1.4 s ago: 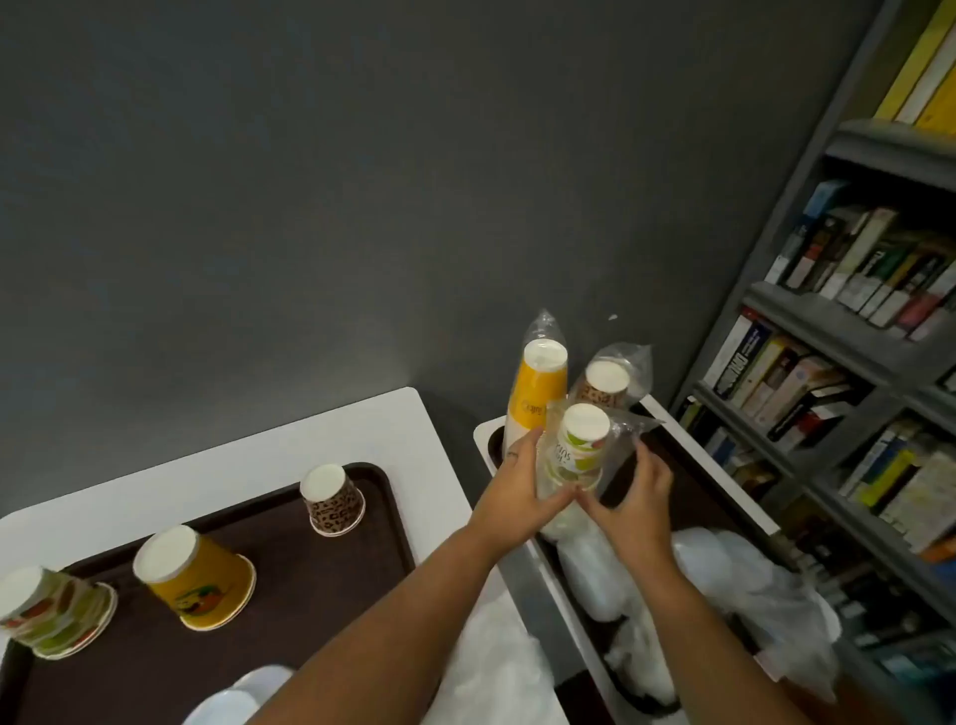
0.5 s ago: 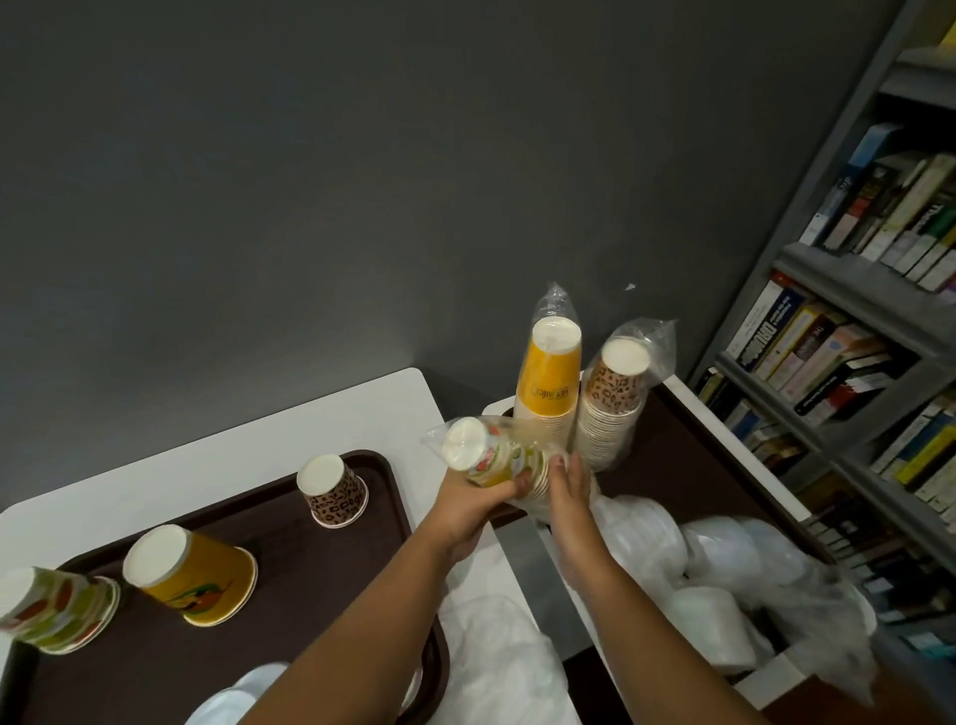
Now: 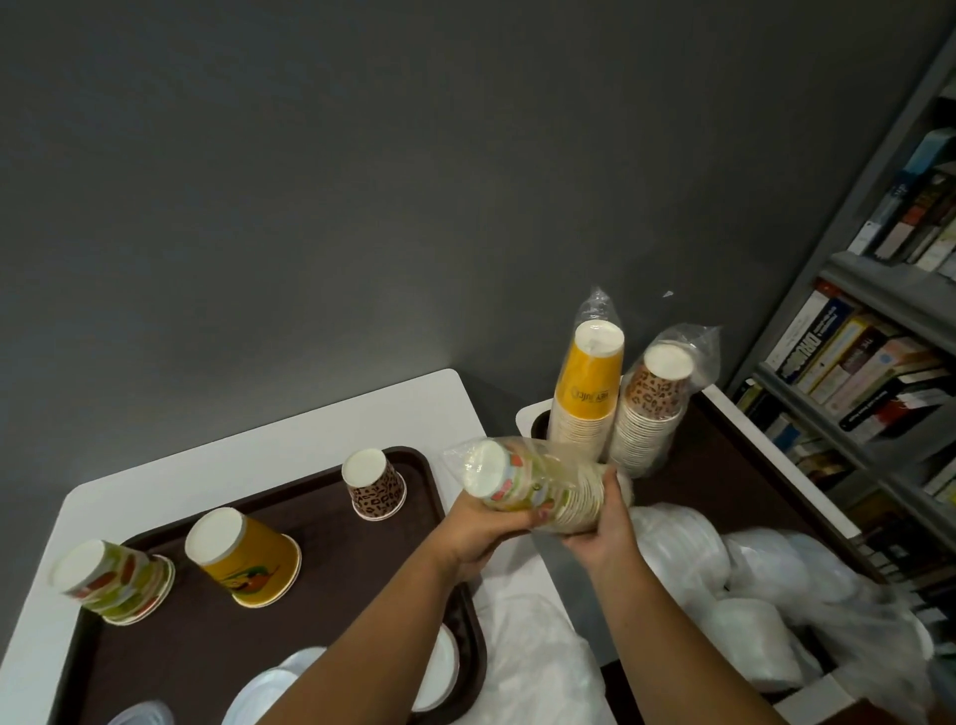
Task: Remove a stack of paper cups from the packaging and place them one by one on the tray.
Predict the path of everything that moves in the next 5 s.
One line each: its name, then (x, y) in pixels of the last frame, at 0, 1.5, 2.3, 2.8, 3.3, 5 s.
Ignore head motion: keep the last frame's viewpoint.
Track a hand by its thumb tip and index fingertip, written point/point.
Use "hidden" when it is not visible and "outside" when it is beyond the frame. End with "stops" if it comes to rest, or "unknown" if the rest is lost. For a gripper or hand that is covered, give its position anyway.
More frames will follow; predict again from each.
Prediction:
stack of fruit-print paper cups: (535, 483) (302, 689) outside outside outside hidden
clear plastic cup sleeve: (532, 483) (302, 684) outside outside outside hidden
left hand: (540, 526)/(539, 487) outside outside outside outside unknown
right hand: (605, 462)/(569, 468) outside/(336, 493) outside outside outside unknown

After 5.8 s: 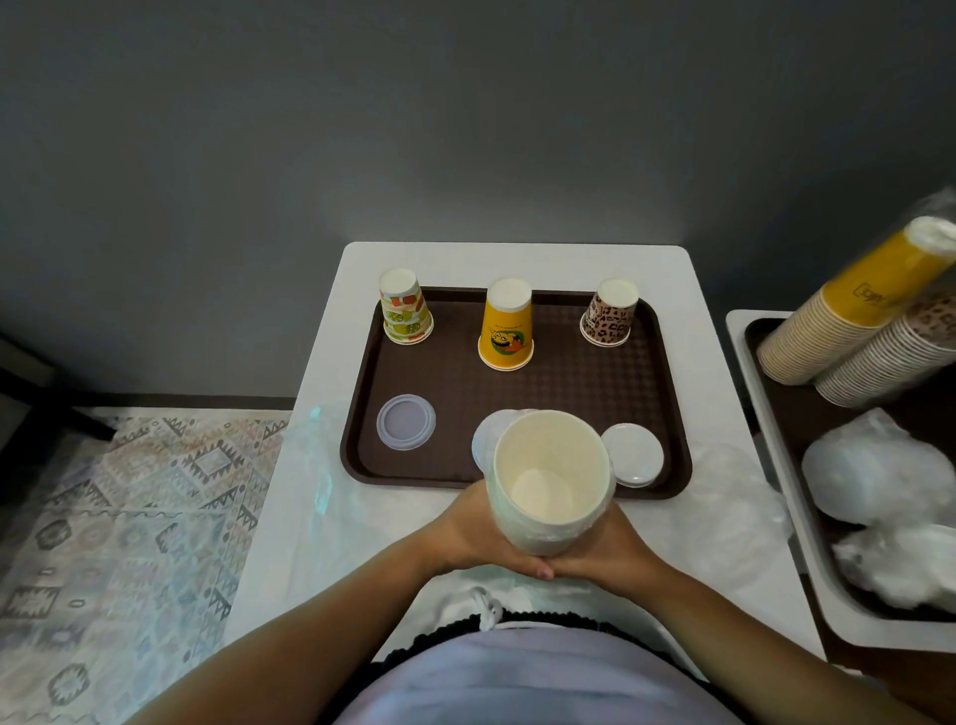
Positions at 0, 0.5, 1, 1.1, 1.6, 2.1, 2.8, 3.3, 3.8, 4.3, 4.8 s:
stack of fruit-print paper cups: (548, 487) (559, 475) (499, 433) (502, 430) (476, 448) (432, 445) (416, 450) (414, 438) (404, 423) (405, 427) (412, 442)
clear plastic cup sleeve: (545, 516) (540, 528) (487, 512) (488, 508) (464, 513) (437, 518) (426, 515) (422, 497) (401, 477) (404, 483) (419, 507)
fruit-print paper cup: hidden hidden hidden hidden (494, 370) (440, 351) (452, 321) (411, 238) (388, 260) (402, 296) (391, 290)
left hand: (575, 572)/(554, 485) (563, 541)/(547, 446) (526, 495)/(490, 397) (528, 501)/(493, 382) (526, 413)/(501, 333) (470, 391)/(447, 321) (452, 403)/(410, 348) (453, 399)/(411, 336) (440, 386)/(404, 328) (438, 386)/(407, 332) (450, 397)/(393, 335)
right hand: (523, 558)/(534, 483) (520, 560)/(523, 504) (524, 424)/(519, 324) (506, 424)/(501, 328) (471, 396)/(470, 327) (414, 381)/(410, 298) (488, 344)/(449, 275) (385, 274)/(400, 232) (365, 273)/(387, 220) (388, 292)/(383, 251) (388, 409)/(370, 334)

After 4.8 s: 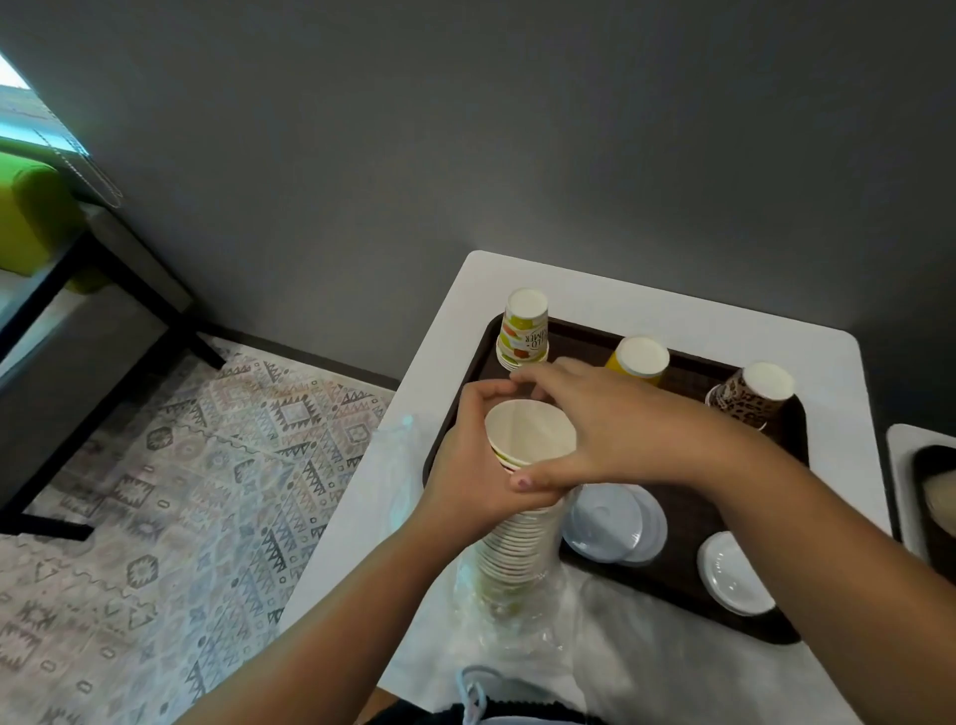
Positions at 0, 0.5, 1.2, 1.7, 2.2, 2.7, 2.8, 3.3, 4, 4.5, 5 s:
stack of fruit-print paper cups: (520, 520) (521, 547) (473, 502) (465, 483) (465, 481) (469, 483) (472, 488) (473, 493) (469, 479) (473, 474) (470, 485)
clear plastic cup sleeve: (514, 601) (513, 633) (466, 573) (458, 547) (458, 551) (462, 556) (467, 560) (468, 565) (461, 542) (464, 535) (465, 550)
fruit-print paper cup: (530, 438) (539, 448) (531, 313) (527, 257) (520, 318) (513, 311) (513, 311) (513, 311) (513, 311) hidden hidden
fruit-print paper cup: hidden hidden hidden hidden hidden hidden (477, 414) (509, 388) (550, 249) (525, 311) (511, 308)
left hand: (575, 487)/(522, 389) (583, 504)/(545, 424) (524, 473)/(480, 404) (517, 448)/(476, 385) (519, 450)/(472, 383) (524, 455)/(472, 387) (533, 463)/(474, 386) (526, 447)/(477, 394) (524, 435)/(482, 381) (531, 438)/(486, 381) (535, 460)/(467, 368)
right hand: (505, 482)/(498, 383) (516, 468)/(508, 406) (505, 379)/(510, 301) (492, 288)/(530, 248) (504, 309)/(544, 252) (458, 406)/(461, 364) (462, 458)/(464, 386) (543, 398)/(519, 325) (516, 287)/(552, 239) (516, 310)/(521, 269) (470, 454)/(460, 380)

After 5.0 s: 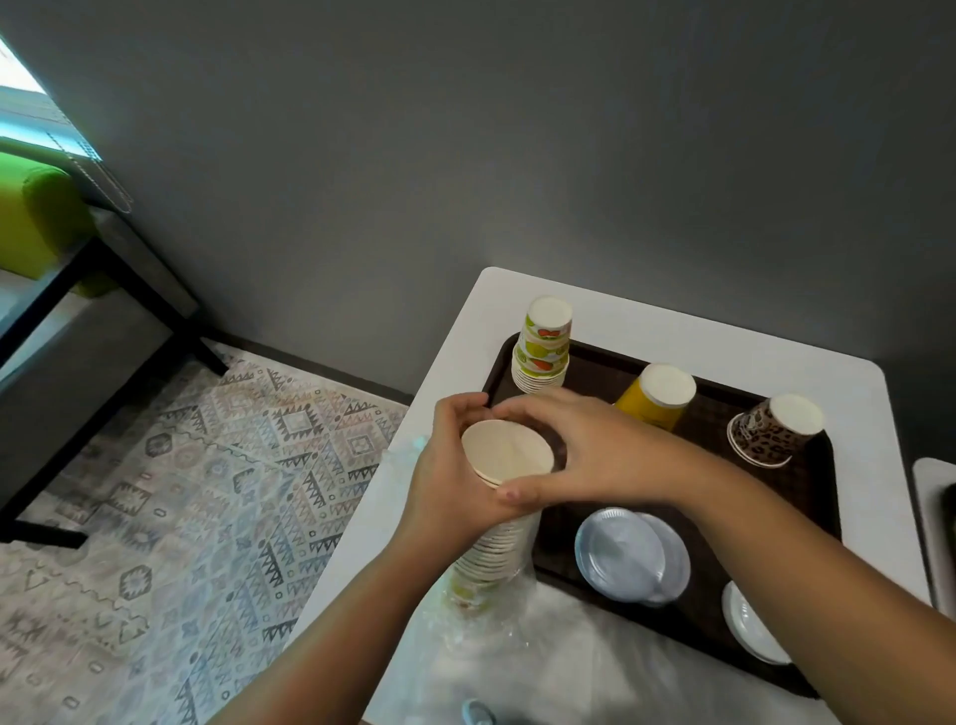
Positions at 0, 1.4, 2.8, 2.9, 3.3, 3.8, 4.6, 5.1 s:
stack of fruit-print paper cups: (493, 526) (489, 521) (493, 546) (492, 548) (487, 547) (483, 529) (479, 524) (479, 539)
clear plastic cup sleeve: (487, 598) (484, 593) (490, 625) (490, 628) (486, 622) (486, 599) (486, 600) (493, 617)
fruit-print paper cup: (506, 454) (554, 265) (544, 347) (544, 347) (544, 347) (544, 347) hidden hidden
fruit-print paper cup: hidden hidden (503, 478) (504, 479) (523, 437) (551, 281) (549, 325) (549, 325)
left hand: (563, 502)/(490, 398) (546, 483)/(497, 422) (543, 525)/(496, 444) (548, 528)/(500, 452) (540, 510)/(487, 444) (532, 504)/(485, 433) (536, 502)/(478, 423) (524, 559)/(472, 469)
right hand: (494, 493)/(482, 411) (525, 296)/(553, 245) (478, 519)/(466, 417) (480, 518)/(464, 415) (557, 457)/(521, 385) (515, 330)/(542, 255) (508, 342)/(515, 291) (455, 588)/(481, 477)

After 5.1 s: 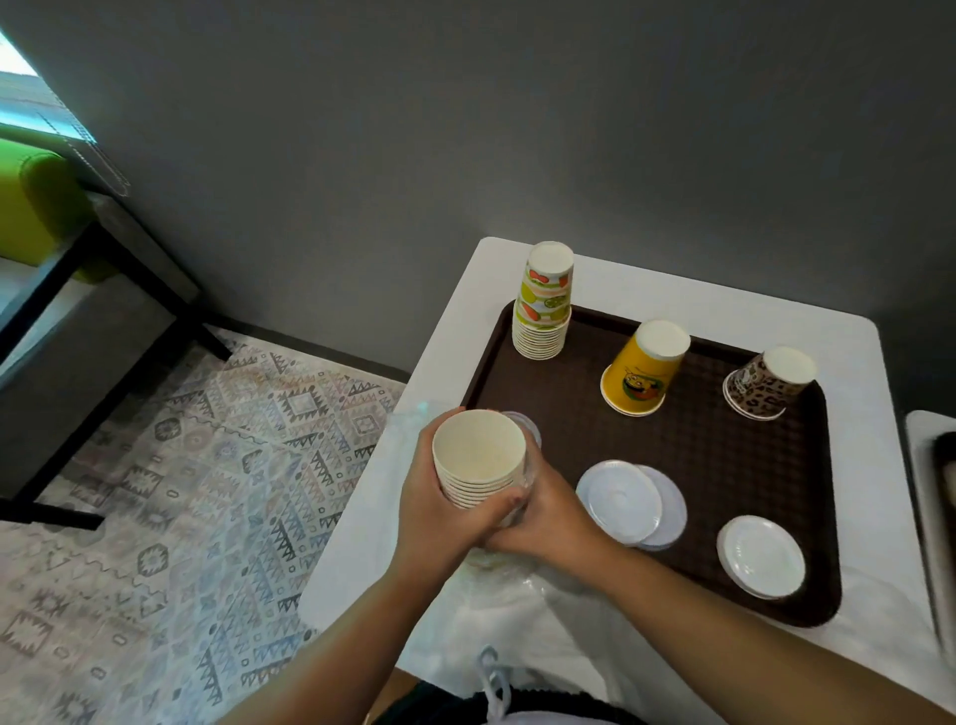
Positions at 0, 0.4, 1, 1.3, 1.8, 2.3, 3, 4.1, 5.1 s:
stack of fruit-print paper cups: (481, 481) (476, 507) (481, 501) (496, 501) (493, 505) (497, 490) (497, 475) (502, 494) (501, 478)
clear plastic cup sleeve: (496, 550) (487, 581) (488, 572) (500, 578) (500, 570) (499, 553) (500, 544) (504, 555) (502, 542)
fruit-print paper cup: hidden hidden hidden hidden (502, 431) (505, 396) (546, 274) (550, 273) hidden
fruit-print paper cup: hidden hidden hidden hidden hidden hidden hidden (523, 411) (546, 263)
left hand: (524, 493)/(472, 415) (528, 557)/(468, 483) (527, 519)/(477, 441) (544, 507)/(497, 435) (539, 488)/(492, 429) (543, 467)/(497, 406) (540, 463)/(492, 405) (542, 470)/(488, 415) (542, 463)/(486, 406)
right hand: (459, 529)/(481, 426) (454, 546)/(472, 480) (494, 584)/(483, 480) (515, 431)/(496, 397) (487, 442)/(464, 366) (536, 422)/(491, 369) (522, 245)/(549, 200) (546, 420)/(502, 357) (530, 251)/(556, 192)

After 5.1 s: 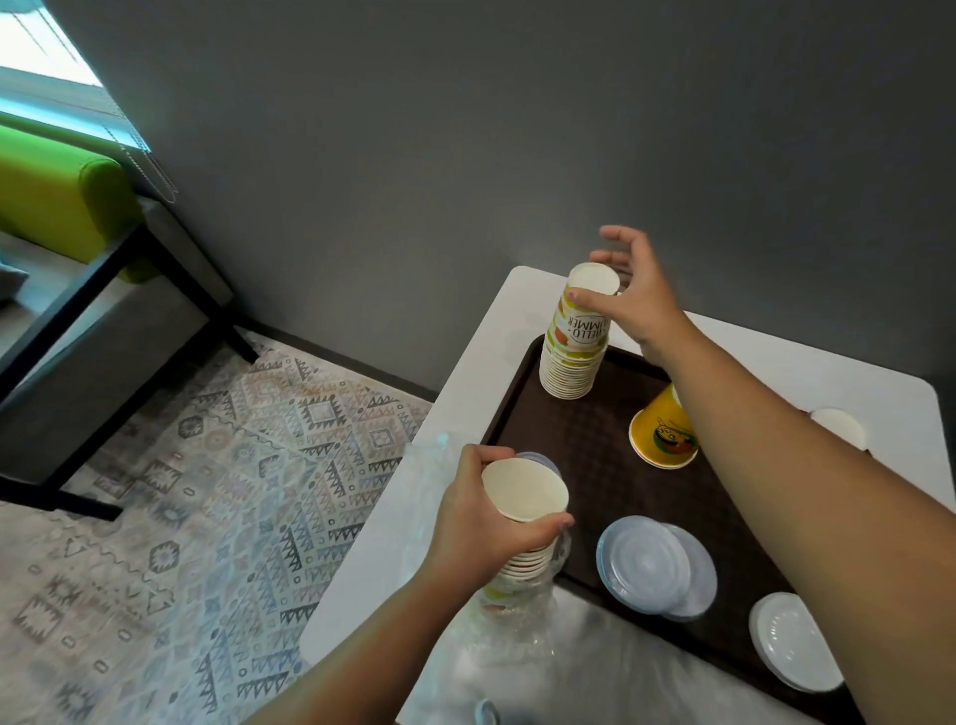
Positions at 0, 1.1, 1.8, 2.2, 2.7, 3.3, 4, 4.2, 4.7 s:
stack of fruit-print paper cups: (521, 532) (529, 547) (524, 548) (526, 540) (526, 537) (524, 542) (530, 560) (529, 554) (528, 544)
clear plastic cup sleeve: (518, 604) (526, 627) (524, 623) (523, 613) (522, 606) (523, 614) (526, 625) (526, 626) (527, 616)
fruit-print paper cup: hidden (532, 500) (567, 463) (608, 237) (584, 302) (587, 309) stops
fruit-print paper cup: hidden hidden hidden hidden hidden hidden (559, 493) (575, 488) (614, 204)
left hand: (566, 521)/(511, 452) (582, 553)/(514, 450) (573, 535)/(524, 473) (571, 537)/(525, 467) (572, 537)/(524, 464) (572, 544)/(520, 472) (575, 554)/(531, 491) (575, 551)/(528, 484) (569, 550)/(524, 479)
right hand: (567, 292)/(597, 233) (506, 537)/(501, 455) (603, 512)/(565, 440) (564, 290)/(600, 228) (556, 267)/(600, 218) (505, 443)/(505, 386) (582, 497)/(550, 432) (612, 536)/(572, 463) (572, 253)/(606, 200)

